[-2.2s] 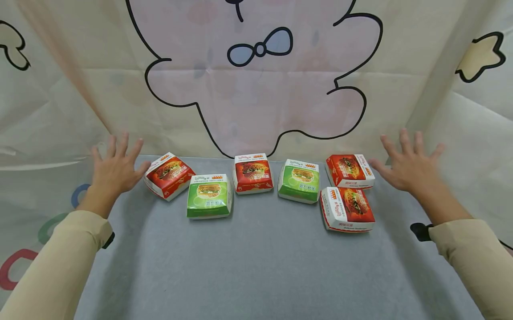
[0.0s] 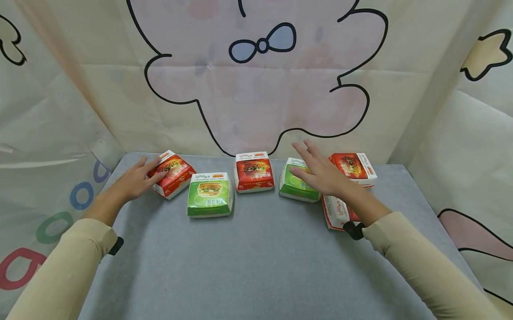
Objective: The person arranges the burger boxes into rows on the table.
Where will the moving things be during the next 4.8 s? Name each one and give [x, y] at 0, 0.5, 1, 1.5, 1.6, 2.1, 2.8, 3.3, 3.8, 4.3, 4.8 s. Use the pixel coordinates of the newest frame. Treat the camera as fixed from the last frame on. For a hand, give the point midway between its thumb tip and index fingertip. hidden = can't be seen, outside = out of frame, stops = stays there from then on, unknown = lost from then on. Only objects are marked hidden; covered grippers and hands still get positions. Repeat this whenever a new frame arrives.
red and white burger box: [171, 174] [172, 172] [174, 169] [175, 168] [176, 168] [180, 165] [188, 164] [192, 164] [193, 165] [193, 162] [195, 161]
left hand: [164, 166] [164, 165] [165, 161] [166, 161] [167, 160] [172, 157] [180, 157] [184, 159] [185, 159] [185, 156] [188, 155]
right hand: [295, 155] [282, 154] [273, 151] [267, 148] [266, 148] [260, 146] [253, 147] [244, 149] [238, 151] [231, 153] [227, 153]

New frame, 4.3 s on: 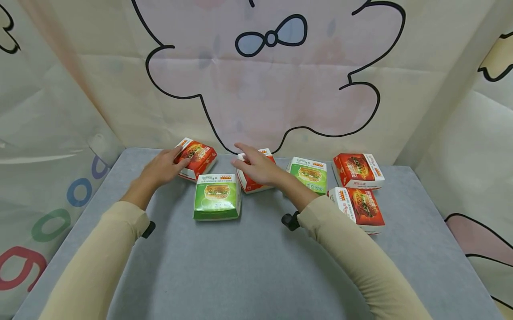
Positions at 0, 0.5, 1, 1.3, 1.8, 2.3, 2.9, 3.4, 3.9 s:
red and white burger box: [196, 160] [198, 158] [203, 158] [205, 158] stops
left hand: [187, 153] [190, 152] [194, 152] [196, 154] [197, 156] stops
right hand: [235, 151] [231, 151] [222, 159] [217, 163] [215, 168] [218, 169] [218, 168] [210, 174] [213, 174]

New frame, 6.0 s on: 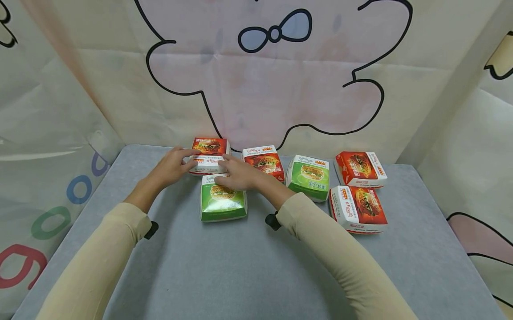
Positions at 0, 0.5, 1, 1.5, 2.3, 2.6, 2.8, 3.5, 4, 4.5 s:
green and white burger box: [224, 197] [224, 197] [224, 197] [224, 197] [224, 198] [224, 199] [223, 200] [222, 204] [220, 207] [217, 206]
left hand: [201, 158] [200, 158] [200, 156] [214, 164] [222, 187] [221, 189] [222, 190] [224, 189] [225, 197] [223, 193]
right hand: [218, 171] [218, 171] [222, 171] [233, 191] [239, 206] [239, 206] [239, 206] [239, 204] [238, 203] [229, 215]

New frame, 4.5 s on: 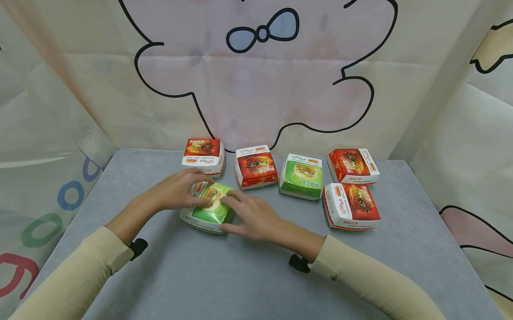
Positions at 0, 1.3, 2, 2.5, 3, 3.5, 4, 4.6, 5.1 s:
green and white burger box: [208, 206] [205, 206] [204, 209] [203, 208] [196, 206] [189, 204] stops
left hand: [215, 194] [213, 195] [211, 196] [207, 197] [195, 195] [188, 191] [188, 190] [201, 176] [237, 155]
right hand: [222, 215] [222, 216] [219, 218] [219, 215] [214, 213] [208, 214] [208, 214] [229, 190] [258, 165]

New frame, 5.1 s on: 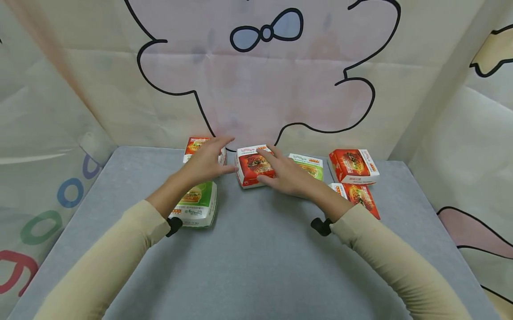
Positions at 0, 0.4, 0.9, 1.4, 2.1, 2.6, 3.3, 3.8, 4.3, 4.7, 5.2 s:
left hand: [239, 154] [250, 162] [253, 173] [254, 175] [253, 171] [253, 169] [252, 172] [253, 171] [252, 171] [251, 171] [247, 167]

